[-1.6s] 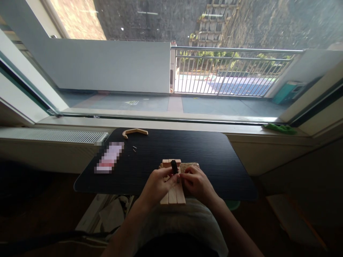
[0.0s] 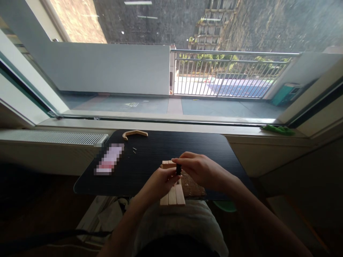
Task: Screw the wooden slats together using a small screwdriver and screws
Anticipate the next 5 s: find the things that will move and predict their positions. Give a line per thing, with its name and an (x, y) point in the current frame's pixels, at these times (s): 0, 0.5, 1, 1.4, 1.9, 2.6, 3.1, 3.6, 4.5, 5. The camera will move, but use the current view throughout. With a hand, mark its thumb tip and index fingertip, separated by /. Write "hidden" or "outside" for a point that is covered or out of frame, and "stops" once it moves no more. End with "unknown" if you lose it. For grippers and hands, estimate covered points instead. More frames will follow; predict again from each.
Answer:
left hand: (180, 177)/(180, 182) (179, 176)/(178, 173) (176, 178)/(171, 178) (178, 178)/(175, 174) (179, 177)/(177, 173) (182, 177)/(177, 177) (182, 175)/(175, 179) (183, 176)/(174, 178) (182, 171)/(176, 170) (181, 171)/(178, 171)
right hand: (183, 167)/(169, 163) (179, 167)/(172, 168) (177, 170)/(171, 170) (176, 169)/(173, 168) (176, 168)/(178, 169) (173, 173)/(180, 171) (182, 170)/(171, 165) (182, 168)/(171, 164) (179, 166)/(173, 161) (179, 166)/(173, 162)

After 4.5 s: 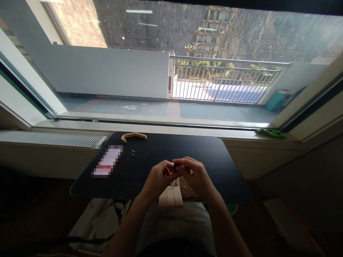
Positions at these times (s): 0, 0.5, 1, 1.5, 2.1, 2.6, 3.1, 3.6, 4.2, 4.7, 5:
left hand: (180, 173)/(174, 172) (180, 172)/(176, 173) (180, 174)/(178, 175) (179, 173)/(179, 175) (180, 174)/(174, 157) (182, 183)/(181, 187) (180, 179)/(188, 181) (183, 187)/(188, 185) (172, 176)/(170, 176) (177, 175)/(176, 173) (176, 175)/(176, 178)
right hand: (178, 168)/(172, 163) (177, 168)/(172, 163) (180, 169)/(171, 165) (179, 171)/(173, 166) (179, 172)/(178, 169) (179, 171)/(178, 170) (177, 171)/(177, 171) (178, 170)/(176, 170) (181, 171)/(176, 168) (179, 171)/(173, 168) (179, 171)/(173, 170)

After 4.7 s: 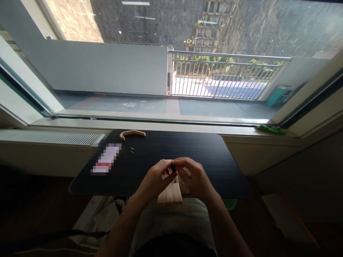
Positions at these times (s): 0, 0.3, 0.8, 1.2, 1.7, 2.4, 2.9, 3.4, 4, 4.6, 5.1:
left hand: (175, 172)/(175, 170) (175, 172)/(174, 175) (175, 173)/(175, 173) (175, 173)/(175, 173) (173, 173)/(173, 176) (174, 173)/(175, 175) (175, 173)/(175, 175) (174, 173)/(173, 175) (175, 173)/(174, 178) (175, 172)/(176, 178) (176, 172)/(174, 174)

